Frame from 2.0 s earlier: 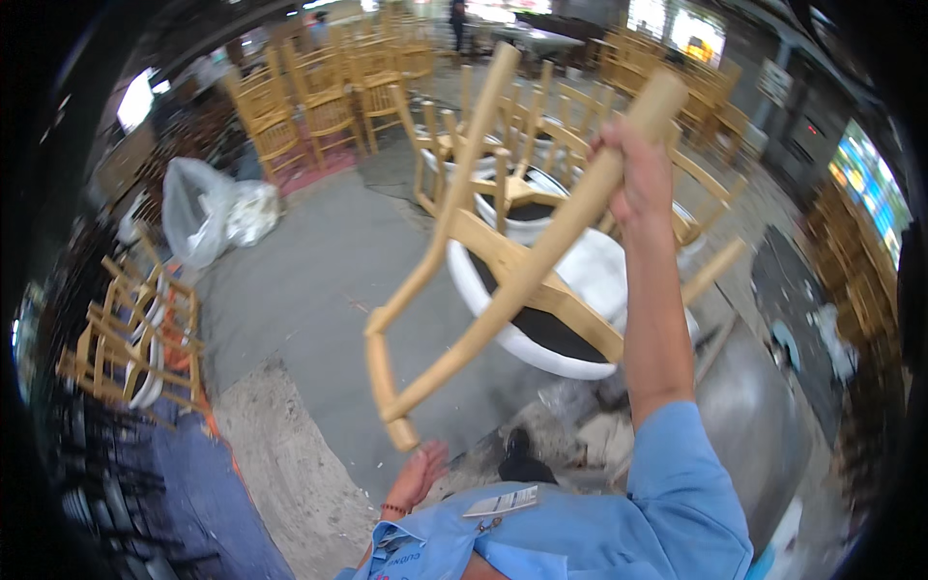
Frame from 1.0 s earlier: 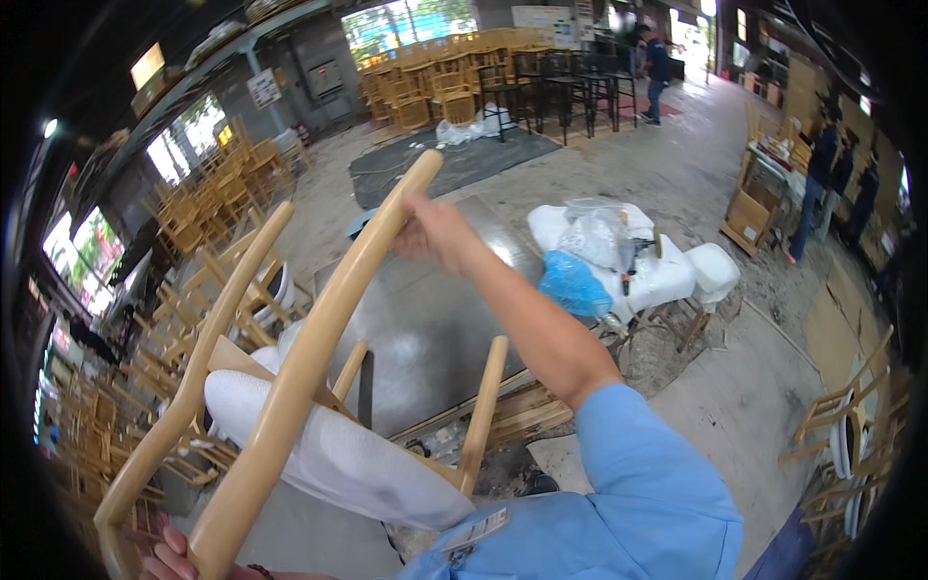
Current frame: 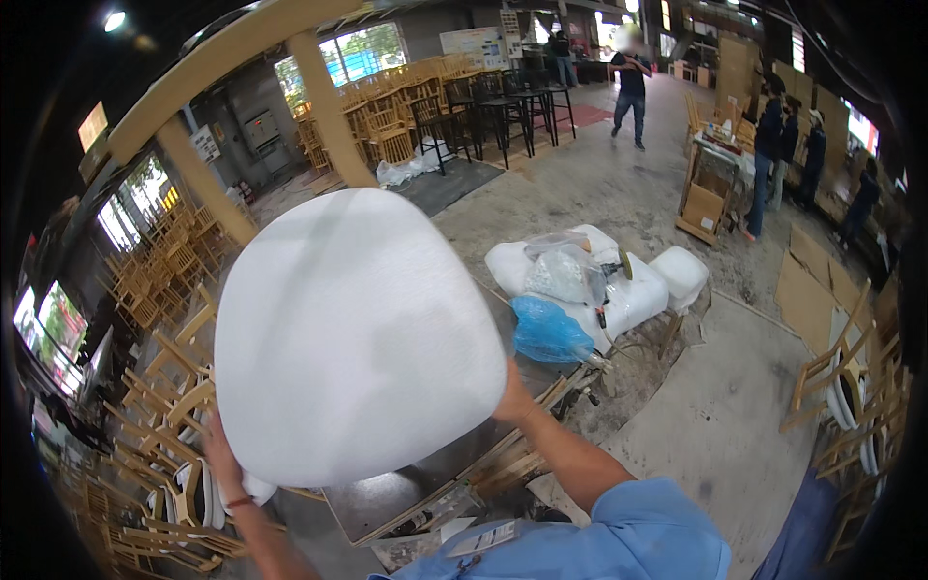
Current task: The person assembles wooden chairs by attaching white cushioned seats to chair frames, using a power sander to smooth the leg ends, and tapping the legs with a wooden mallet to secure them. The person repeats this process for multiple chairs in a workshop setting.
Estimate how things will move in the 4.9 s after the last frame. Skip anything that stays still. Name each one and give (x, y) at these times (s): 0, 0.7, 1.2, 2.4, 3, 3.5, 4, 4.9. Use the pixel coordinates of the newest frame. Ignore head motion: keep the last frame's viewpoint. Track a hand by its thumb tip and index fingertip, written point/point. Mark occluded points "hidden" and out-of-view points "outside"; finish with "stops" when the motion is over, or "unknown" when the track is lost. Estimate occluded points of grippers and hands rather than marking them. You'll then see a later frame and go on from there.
wooden chair with white cushioned seat: (355, 333) (323, 311) (346, 298) (329, 314) (242, 368) (362, 353) (325, 312) (302, 280)
left hand: (206, 407)/(214, 394) (242, 410)/(245, 399) (283, 392)/(282, 386) (281, 393)/(268, 391) (267, 395)/(258, 396) (281, 387)/(272, 389) (268, 353)/(263, 360) (271, 339)/(262, 349)
right hand: (459, 390)/(460, 362) (413, 296)/(411, 276) (451, 289)/(456, 269) (456, 308)/(458, 289) (598, 399)/(594, 403) (462, 343)/(470, 333) (429, 320)/(433, 316) (413, 304)/(415, 300)

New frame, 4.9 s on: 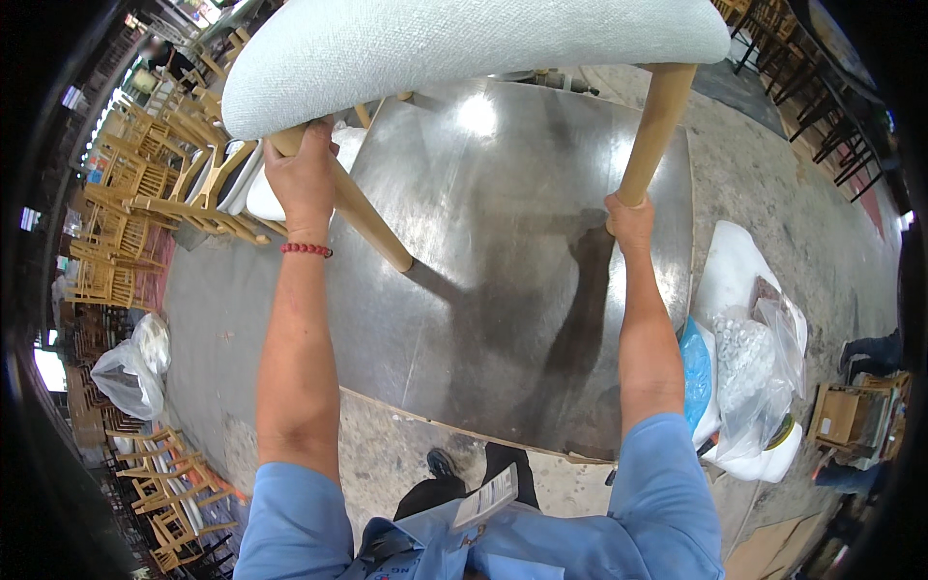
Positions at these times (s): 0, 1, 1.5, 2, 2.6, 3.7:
wooden chair with white cushioned seat: (471, 36) (479, 155) (460, 130) (473, 144) (419, 343) outside
left hand: (327, 114)/(310, 117) (279, 226)/(275, 202) (234, 224)/(230, 189) (234, 221)/(222, 190) (278, 330)/(259, 295) (151, 415)/(200, 424)
right hand: (610, 195)/(618, 193) (583, 358)/(611, 348) (578, 454)/(618, 452) (602, 364)/(673, 266) (597, 482)/(656, 455) unknown

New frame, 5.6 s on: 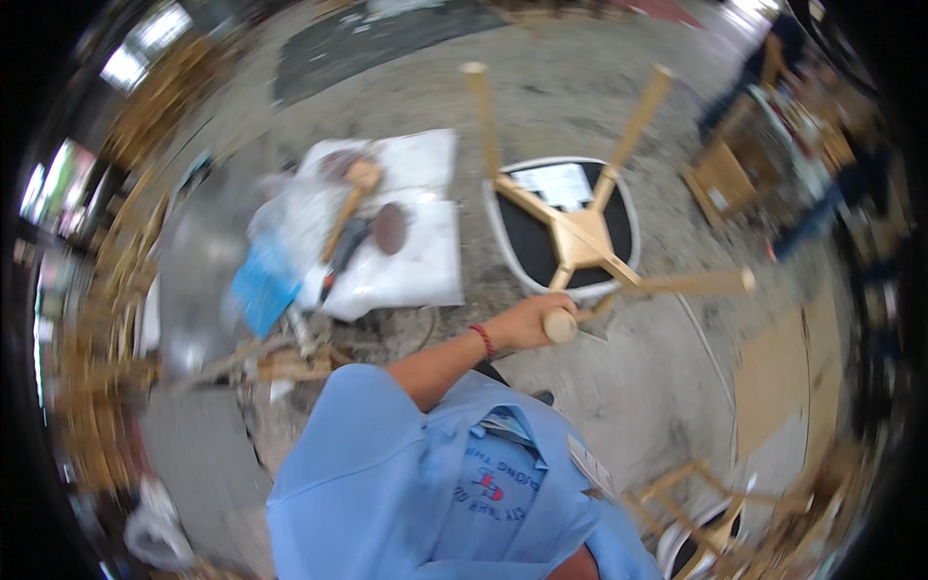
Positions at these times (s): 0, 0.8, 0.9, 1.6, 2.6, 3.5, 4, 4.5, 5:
wooden chair with white cushioned seat: (577, 236) (518, 213) (518, 213) (518, 213) (555, 233) (560, 228) (559, 224) (593, 216) (609, 234)
power disc sander: (355, 239) (367, 243) (369, 239) (530, 180) (609, 385) (621, 333) (662, 335) (786, 399) (770, 293)
left hand: (562, 339)/(572, 317) (362, 287)/(361, 283) (369, 286)/(375, 284) (502, 320)/(487, 244) (576, 345)/(580, 315) (575, 352)/(582, 326) (571, 353)/(578, 323) (645, 279)/(647, 269) (709, 304)/(715, 281)
right hand: (587, 468)/(586, 462) (533, 434)/(531, 432) (527, 434)/(530, 430) (499, 221)/(569, 177) (609, 418)/(645, 390) (618, 349)/(657, 329) (656, 354)/(693, 339) (790, 409)/(797, 405) (776, 303)/(783, 281)

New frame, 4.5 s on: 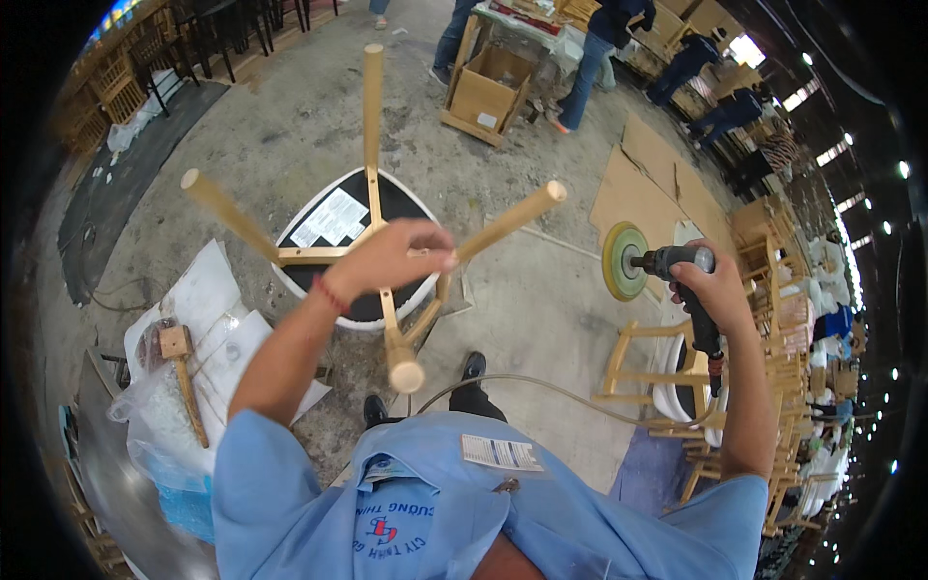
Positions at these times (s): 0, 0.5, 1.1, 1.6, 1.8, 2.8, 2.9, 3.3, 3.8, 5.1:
wooden chair with white cushioned seat: (365, 246) (395, 241) (404, 234) (393, 239) (376, 240) (335, 208) (336, 207) (337, 210) (335, 216) (340, 246)
power disc sander: (667, 264) (585, 183) (588, 149) (588, 153) (590, 114) (430, 25) (424, 24) (419, 19) (401, 13) (177, 144)
left hand: (452, 266)/(449, 253) (531, 227)/(524, 204) (534, 229)/(525, 208) (528, 234)/(518, 213) (472, 205)/(461, 199) (390, 86)/(376, 76) (391, 86)/(377, 76) (392, 83)/(376, 77) (392, 83)/(378, 78) (227, 185)/(210, 186)
right hand: (678, 269)/(681, 257) (597, 189)/(590, 163) (597, 153)/(593, 128) (593, 152)/(590, 131) (594, 116)/(591, 107) (422, 15)/(433, 16) (421, 12)/(431, 15) (412, 12)/outside (395, 2)/(404, 2) (176, 140)/(177, 131)

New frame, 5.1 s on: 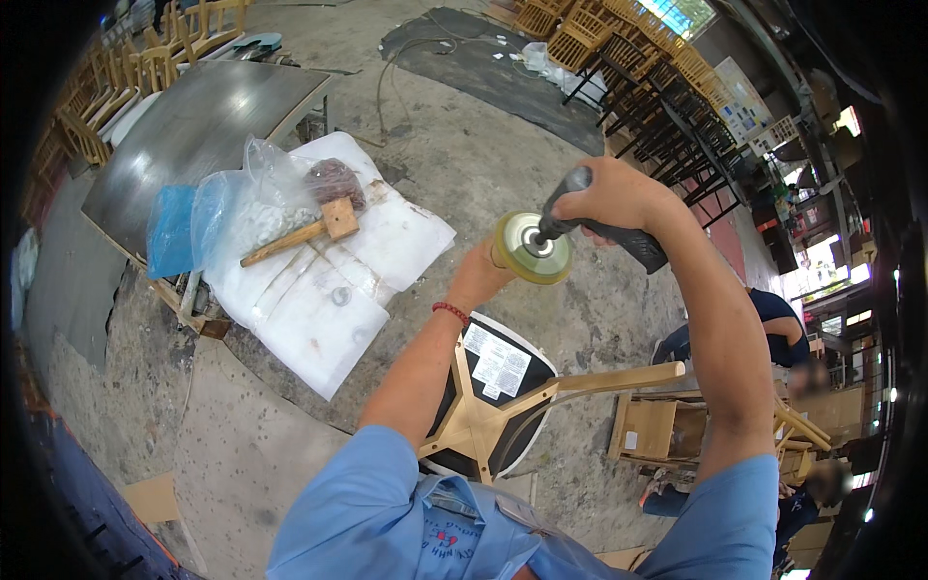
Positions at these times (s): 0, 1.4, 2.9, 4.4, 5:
wooden chair with white cushioned seat: (476, 420) (476, 421) (456, 429) stops
power disc sander: (560, 217) (572, 212) (337, 527) (301, 267) (301, 267)
small clear bottle with whitish end: hidden hidden hidden (331, 558) (391, 570)
left hand: (518, 263)/(513, 240) (516, 258)/(507, 236) (277, 424)/(283, 420) (273, 494)/(326, 471) (379, 537)/(402, 524)
right hand: (565, 219)/(574, 207) (569, 209)/(583, 201) (341, 525)/(338, 517) (319, 533)/(350, 543) (373, 559)/(405, 564)

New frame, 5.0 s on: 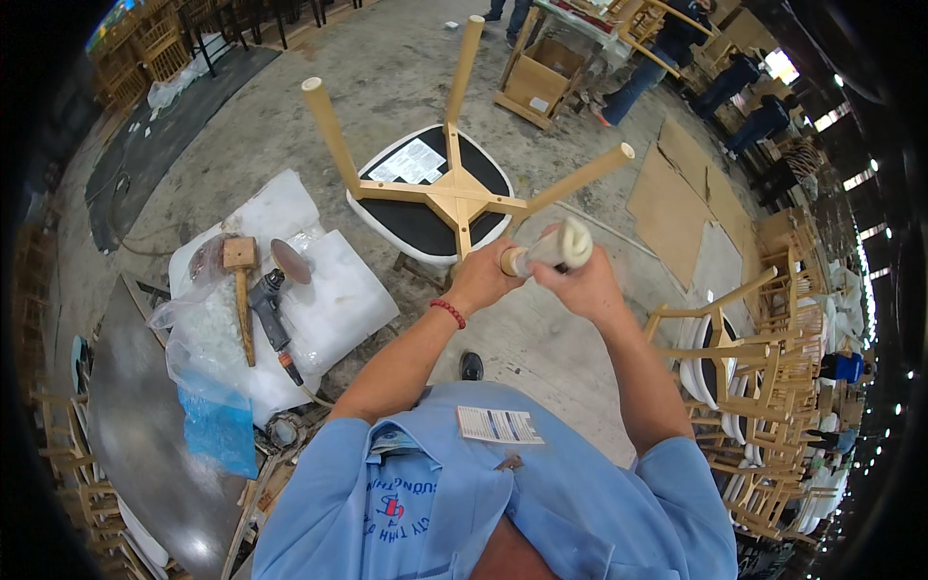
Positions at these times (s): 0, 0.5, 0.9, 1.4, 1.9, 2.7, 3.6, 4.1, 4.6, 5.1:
wooden chair with white cushioned seat: (454, 194) (456, 191) (460, 192) (472, 189) (466, 190) (466, 181) (463, 175) (466, 176) (465, 179) (461, 186)
small clear bottle with whitish end: (554, 248) (585, 240) (549, 237) (652, 124) (653, 139) (548, 34) outside outside (295, 41) (292, 50)
left hand: (529, 277)/(520, 252) (526, 277)/(518, 254) (515, 282)/(507, 257) (513, 275)/(500, 257) (519, 276)/(504, 259) (525, 285)/(510, 265) (523, 285)/(501, 270) (523, 283)/(503, 267) stops
right hand: (539, 260)/(550, 235) (552, 265)/(563, 242) (538, 262)/(535, 230) (633, 131)/(637, 127) (634, 142)/(635, 141) (533, 45)/(536, 45) (476, 4)/outside outside (294, 59)/(295, 44) (291, 69)/(292, 54)

